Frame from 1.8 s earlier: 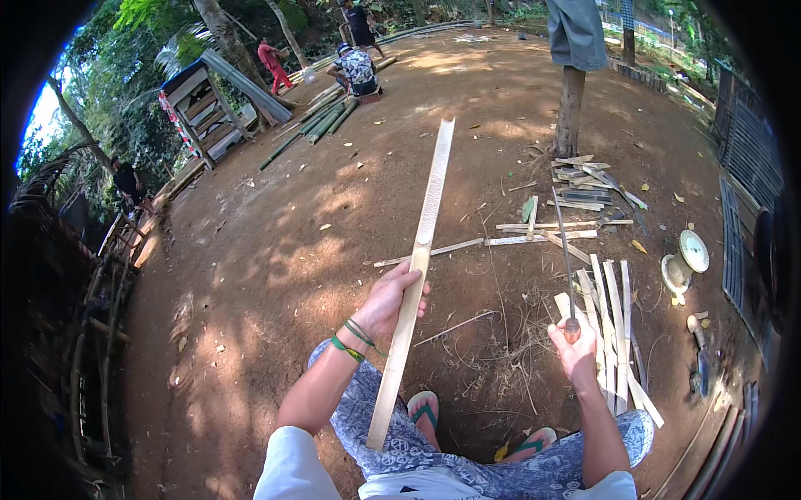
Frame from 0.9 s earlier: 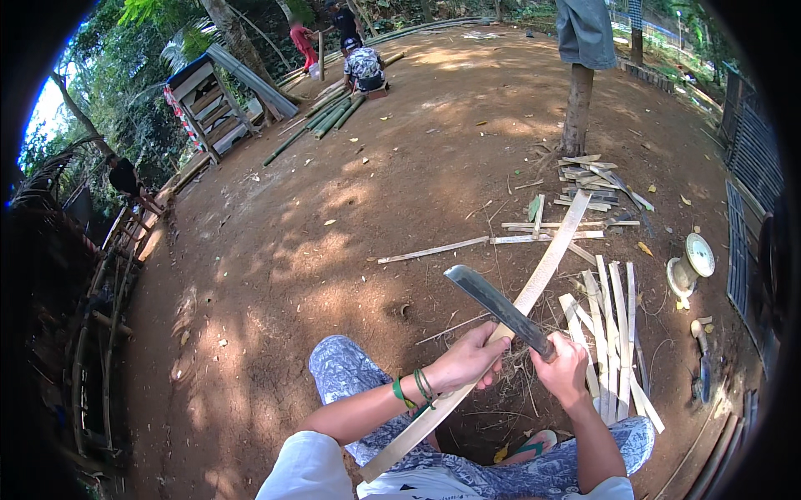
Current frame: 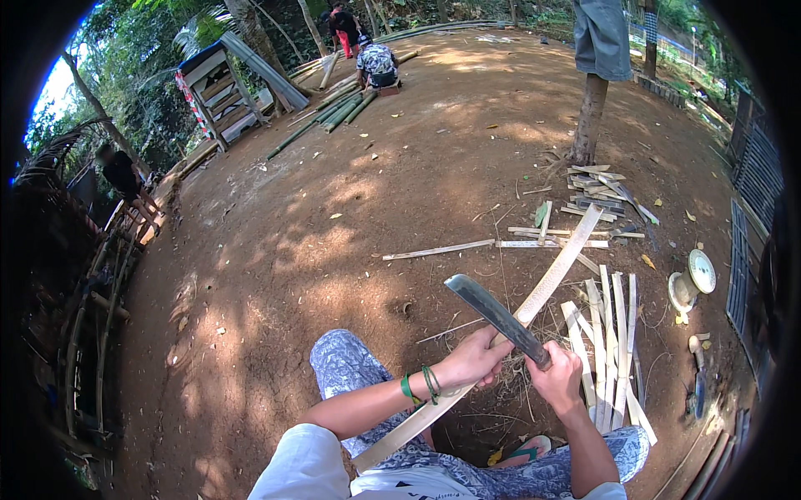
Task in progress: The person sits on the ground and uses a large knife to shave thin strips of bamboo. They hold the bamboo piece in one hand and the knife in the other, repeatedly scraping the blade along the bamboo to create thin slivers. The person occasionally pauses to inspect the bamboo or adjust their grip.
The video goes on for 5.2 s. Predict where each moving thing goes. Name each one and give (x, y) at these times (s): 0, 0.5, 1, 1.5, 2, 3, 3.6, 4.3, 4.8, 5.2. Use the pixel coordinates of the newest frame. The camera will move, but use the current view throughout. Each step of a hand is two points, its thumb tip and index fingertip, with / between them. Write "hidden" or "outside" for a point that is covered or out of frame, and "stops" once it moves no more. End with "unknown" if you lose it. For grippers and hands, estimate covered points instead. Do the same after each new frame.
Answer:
long bamboo strip with green back: (499, 341) (500, 344) (487, 356) (471, 365) (478, 362) (448, 392) (471, 361) (454, 388) (463, 406) (489, 388)
long machete with reddish wooden handle: (498, 317) (507, 313) (521, 304) (530, 296) (533, 300) (589, 277) (511, 313) (605, 267) (622, 283) (651, 289)
left hand: (514, 343)/(511, 341) (509, 349)/(501, 358) (491, 367)/(482, 371) (470, 381)/(463, 384) (469, 387)/(459, 392) (441, 416)/(432, 418) (459, 376)/(450, 397) (447, 407)/(443, 412) (458, 425)/(457, 404) (404, 426)/(409, 422)
right hand: (531, 357)/(543, 358) (534, 354)/(546, 351) (541, 349)/(555, 346) (550, 343)/(562, 345) (554, 346)/(567, 343) (595, 325)/(601, 330) (542, 351)/(551, 349) (599, 322)/(603, 328) (591, 317)/(591, 328) (615, 313)/(615, 324)

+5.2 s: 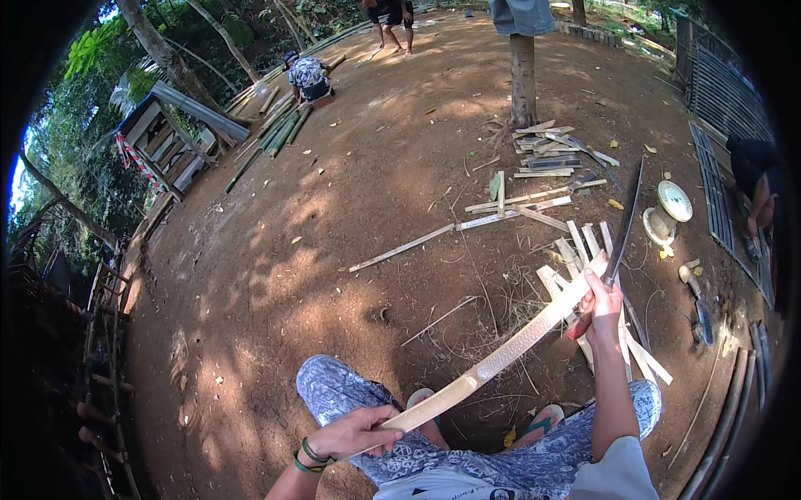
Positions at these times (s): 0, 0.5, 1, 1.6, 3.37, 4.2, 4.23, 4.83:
long bamboo strip with green back: (473, 380) (476, 377) (439, 353) (354, 379) (406, 303) (398, 276) (394, 275) (401, 250)
long machete with reddish wooden handle: (622, 237) (643, 254) (622, 264) (568, 265) (508, 270) (505, 278) stops
left hand: (399, 435)/(404, 430) (300, 453)/(324, 432) (201, 423)/(218, 387) (170, 374)/(194, 362) (365, 315)/(417, 296) (347, 245)/(364, 240) (342, 241)/(356, 238) (274, 266)/(282, 270)
right hand: (590, 271)/(592, 283) (611, 264)/(612, 281) (593, 276)/(593, 288) (548, 294)/(548, 302) (514, 320)/(526, 328) (509, 327)/(518, 336) stops

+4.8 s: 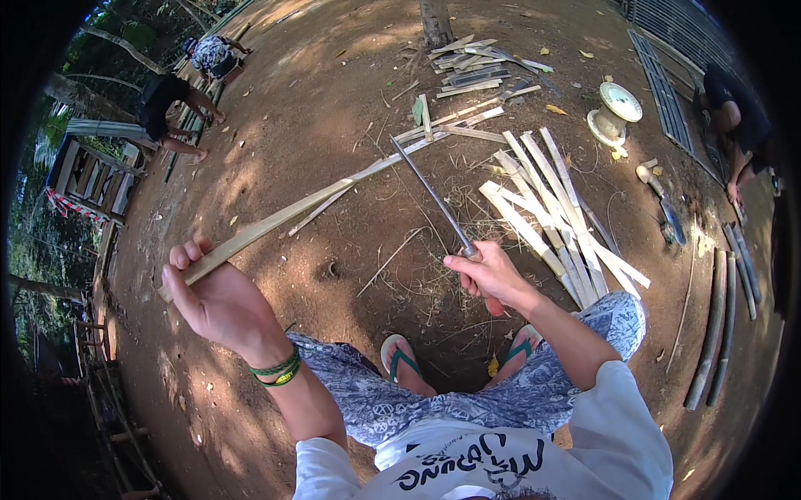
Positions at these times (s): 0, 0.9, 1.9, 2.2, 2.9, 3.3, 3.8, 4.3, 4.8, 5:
long bamboo strip with green back: (307, 204) (343, 279) (325, 242) (343, 137) (680, 262) (677, 237) stops
long machete with reddish wooden handle: (442, 209) (434, 209) (467, 193) (523, 123) (681, 313) (693, 312) (538, 196) (441, 233) (440, 292) (418, 295)
short cleaver with curved pale handle: (663, 204) (663, 204) (663, 204) (663, 204) (663, 204) (663, 204) (663, 204) (663, 204) (679, 218) (648, 202)
left hand: (172, 269)/(181, 270) (214, 274)/(220, 274) (121, 248)/(127, 228) (159, 209)/(169, 182) (324, 291)/(309, 266) (345, 292)/(330, 269) (517, 226)/(520, 233) (460, 254)/(464, 263) (445, 319)/(441, 332) (428, 316)/(426, 330)
right hand: (450, 260)/(466, 270) (443, 268)/(458, 271) (478, 256)/(494, 246) (530, 210)/(554, 203) (659, 322)/(662, 332) (674, 322)/(674, 331) (549, 235)/(555, 216) (623, 184)/(637, 183) (640, 187)/(648, 191) (646, 185)/(652, 190)

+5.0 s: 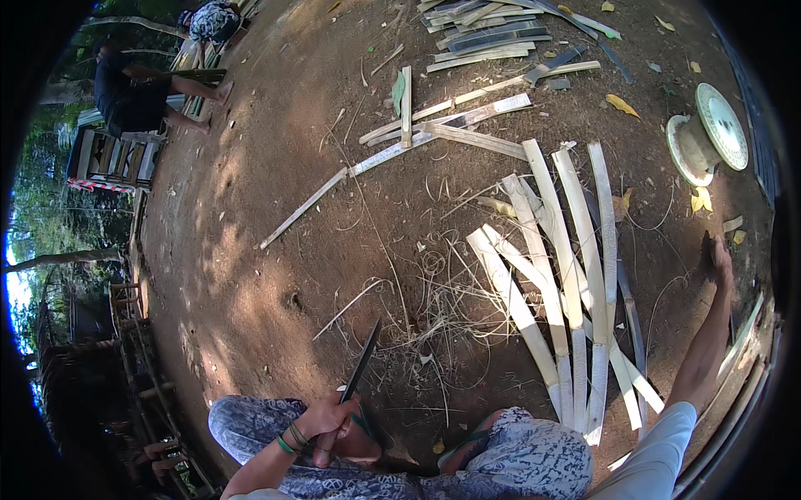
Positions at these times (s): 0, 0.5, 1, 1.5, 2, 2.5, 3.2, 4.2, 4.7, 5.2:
long machete with reddish wooden handle: (357, 372) (340, 376) (264, 369) (266, 374) (282, 389) hidden hidden outside (281, 477) (251, 474)
short cleaver with curved pale handle: (711, 259) (582, 223) (290, 136) (305, 121) stops
pale flat bamboo strip: (551, 297) (551, 297) (551, 297) (551, 297) (551, 297) (551, 297) (554, 310) (199, 456) outside outside
left hand: (359, 403)/(357, 413) (343, 404)/(367, 402) (269, 402)/(291, 387) (271, 404)/(289, 390) (300, 423)/(322, 394) (499, 386)/(497, 371) (540, 264)/(526, 256) (150, 415)/(138, 372) (135, 494)/(138, 493) (141, 468)/(146, 465)
right hand: (716, 239)/(720, 243) (551, 311)/(562, 263) (293, 197)/(283, 167) (282, 324)/(307, 329) (319, 474)/(332, 460) unknown

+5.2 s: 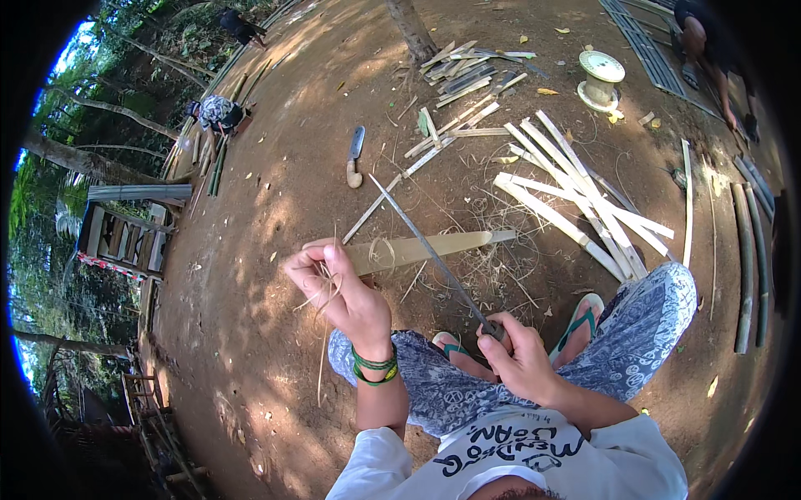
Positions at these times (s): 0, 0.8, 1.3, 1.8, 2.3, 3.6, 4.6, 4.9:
long machete with reddish wooden handle: (438, 262) (413, 254) (408, 251) (438, 239) (403, 264) (520, 268) (505, 249) (487, 253)
pale flat bamboo strip: (413, 250) (437, 254) (439, 258) (446, 262) (443, 263) (429, 262) (426, 267) (422, 258)
left hand: (328, 247)/(331, 252) (365, 272)/(375, 268) (364, 281)/(375, 279) (362, 293)/(370, 292) (347, 300)/(357, 297) (351, 308)/(358, 301) (344, 333)/(347, 318) (332, 333)/(337, 315)
right hand: (479, 342)/(482, 333) (478, 342)/(477, 333) (469, 332)/(470, 328) (474, 310)/(478, 313) (467, 320)/(472, 319) (525, 282)/(534, 299) (518, 280)/(529, 297) (511, 279)/(521, 293)

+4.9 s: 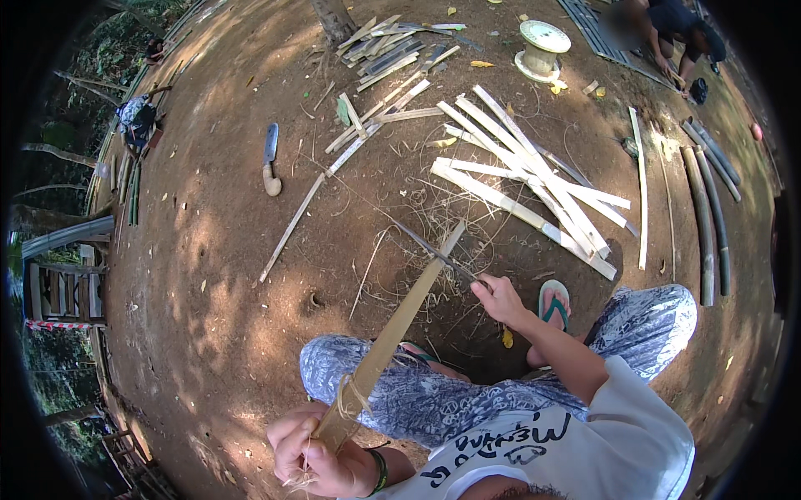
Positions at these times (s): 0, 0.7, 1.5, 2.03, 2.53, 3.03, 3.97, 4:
long machete with reddish wooden handle: (441, 256) (468, 241) (455, 249) (481, 244) (439, 218) (415, 288) (369, 345) (352, 372)
pale flat bamboo strip: (394, 329) (394, 315) (391, 318) (389, 326) (379, 354) (395, 365) (423, 365) (428, 370)
left hand: (309, 446)/(305, 421) (288, 436)/(291, 411) (280, 436)/(288, 411) (290, 426)/(297, 406) (308, 408)/(311, 386) (318, 414)/(322, 395) (348, 442)/(349, 428) (351, 444)/(352, 428)
right hand: (473, 282)/(484, 293) (478, 269)/(486, 282) (480, 267)/(489, 279) (494, 258)/(504, 272) (463, 262)/(463, 278) (476, 379)/(472, 379) (454, 411)/(464, 388) (455, 416)/(462, 392)

